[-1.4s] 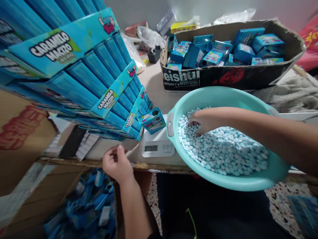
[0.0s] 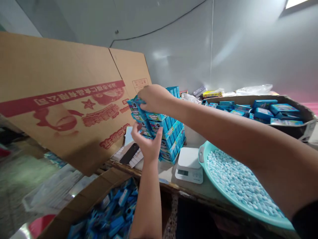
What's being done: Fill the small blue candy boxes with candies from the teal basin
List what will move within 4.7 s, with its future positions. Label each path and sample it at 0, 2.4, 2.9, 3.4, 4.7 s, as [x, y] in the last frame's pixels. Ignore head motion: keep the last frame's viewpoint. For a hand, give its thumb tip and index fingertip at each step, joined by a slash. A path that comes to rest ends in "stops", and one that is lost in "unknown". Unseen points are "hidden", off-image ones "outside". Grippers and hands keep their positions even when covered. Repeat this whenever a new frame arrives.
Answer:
small blue candy box: [148, 112] hidden [153, 101] [151, 103] [147, 99]
right hand: [145, 105]/[144, 103] outside/[315, 212] unknown

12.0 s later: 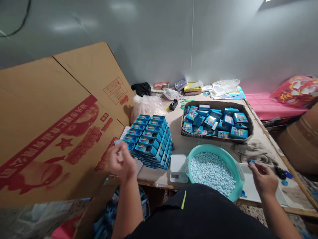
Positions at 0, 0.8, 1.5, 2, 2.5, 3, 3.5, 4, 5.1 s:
small round blue cap: [251, 161] [151, 139] [159, 132] [164, 139] [151, 146] hidden hidden hidden hidden
left hand: [127, 146]/[126, 142] [153, 140]/[150, 139] [156, 148]/[157, 144] [154, 146]/[152, 136] [152, 150]/[153, 151] [151, 152]/[151, 152] [157, 152]/[153, 149] [159, 150]/[155, 153] [160, 147]/[157, 140]
right hand: [248, 163]/[252, 165] [151, 140]/[153, 137] [159, 135]/[158, 132] [164, 142]/[161, 138] [150, 152]/[149, 144] [152, 136]/[154, 137] [154, 139]/[153, 139] [153, 136]/[159, 140] [158, 138]/[157, 142]

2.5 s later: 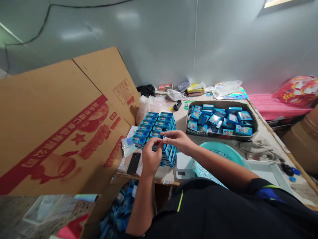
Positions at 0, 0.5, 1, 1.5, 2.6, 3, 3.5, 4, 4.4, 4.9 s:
small round blue cap: [162, 137] hidden hidden hidden hidden [162, 146] [162, 146] [162, 146] [162, 146] hidden
holographic sticker sheet: [128, 146] [128, 146] [128, 146] [128, 146] [128, 146] [128, 146] [125, 142] [123, 138] [107, 148] [147, 182]
left hand: [163, 141]/[164, 142] [161, 144]/[161, 144] [165, 145]/[162, 143] [166, 144]/[163, 147] [168, 141]/[166, 134] [125, 168]/[126, 168] unknown
right hand: [162, 142]/[159, 136] [162, 130]/[163, 131] [163, 133]/[162, 133] [162, 130]/[167, 135] [166, 132]/[165, 136] [186, 142]/[184, 135] [217, 165]/[226, 159] [217, 166]/[221, 161] [182, 137]/[182, 129] unknown

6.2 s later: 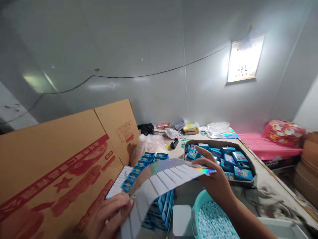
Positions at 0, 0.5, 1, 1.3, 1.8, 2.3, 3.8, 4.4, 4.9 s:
holographic sticker sheet: [161, 181] [173, 179] [180, 166] [200, 203] [201, 196] [222, 224] [211, 198] [217, 207] [224, 213]
left hand: [127, 209]/[131, 201] [156, 210]/[167, 209] unknown
right hand: [193, 171]/[192, 166] [201, 162]/[190, 159] [194, 166]/[189, 162] [188, 180]/[178, 178] [198, 170]/[191, 165] [219, 195]/[219, 190] [215, 194]/[217, 192] [223, 196]/[215, 189] [229, 202]/[218, 199]

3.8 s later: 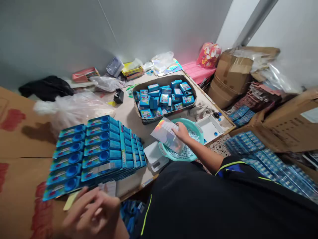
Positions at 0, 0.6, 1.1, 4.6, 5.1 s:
holographic sticker sheet: [168, 134] [175, 140] [182, 144] [190, 143] [187, 144]
left hand: [115, 186]/[110, 189] [161, 151]/[159, 138] [161, 148]/[166, 139] [181, 149]/[179, 141] [163, 141]/[159, 126]
right hand: [170, 130]/[171, 128] [177, 130]/[170, 129] [184, 136]/[175, 138] unknown

